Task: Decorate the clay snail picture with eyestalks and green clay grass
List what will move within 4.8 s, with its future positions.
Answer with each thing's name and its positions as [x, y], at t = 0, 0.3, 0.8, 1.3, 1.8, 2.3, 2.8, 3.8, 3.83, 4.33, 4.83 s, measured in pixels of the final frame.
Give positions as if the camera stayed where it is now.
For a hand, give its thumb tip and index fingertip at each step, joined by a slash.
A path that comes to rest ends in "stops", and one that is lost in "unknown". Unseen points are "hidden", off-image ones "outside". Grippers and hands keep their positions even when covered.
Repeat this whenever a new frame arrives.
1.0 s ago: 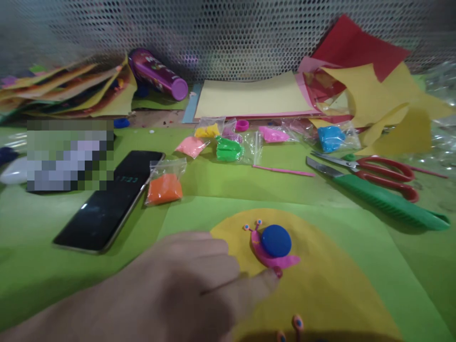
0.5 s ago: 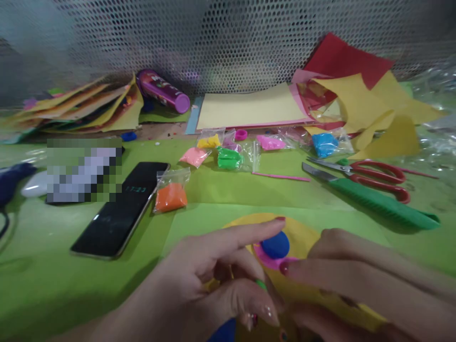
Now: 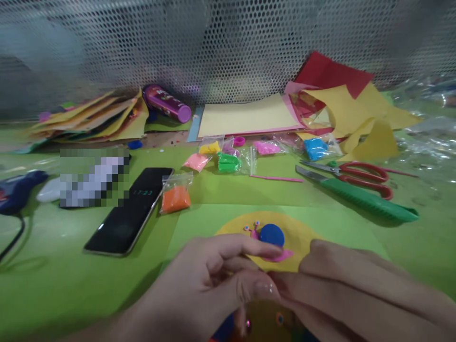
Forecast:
small green clay lump: [263, 268] [267, 269] [274, 271] [274, 270] [273, 269] [273, 268] hidden hidden hidden hidden hidden
left hand: [282, 276]/[282, 254] [288, 278]/[271, 285] [286, 281]/[273, 279] [277, 276]/[269, 283] [285, 286]/[265, 286] [282, 278]/[267, 278] [255, 235]/[242, 238] [254, 244]/[247, 249] [254, 246]/[248, 250] [250, 236]/[243, 245] [255, 238]/[245, 249]

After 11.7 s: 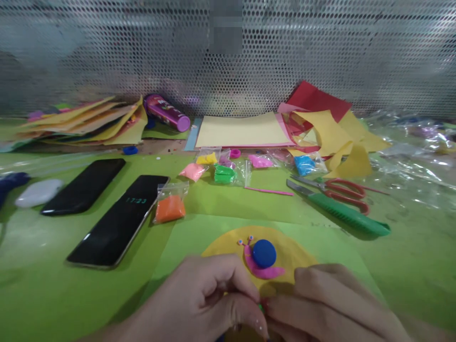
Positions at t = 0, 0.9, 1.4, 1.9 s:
left hand: [261, 311]/[258, 315] [259, 307]/[253, 314] [240, 244]/[237, 263] [240, 248]/[236, 261]

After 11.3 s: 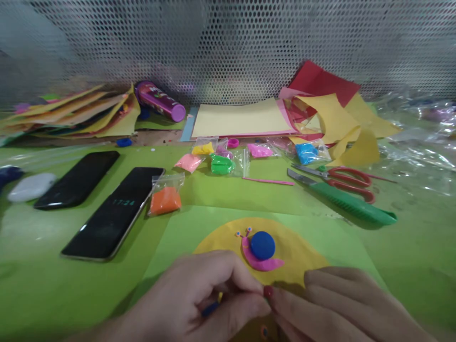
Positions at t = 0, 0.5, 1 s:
left hand: [264, 297]/[245, 315] [254, 271]/[259, 276] [247, 253]/[260, 248]

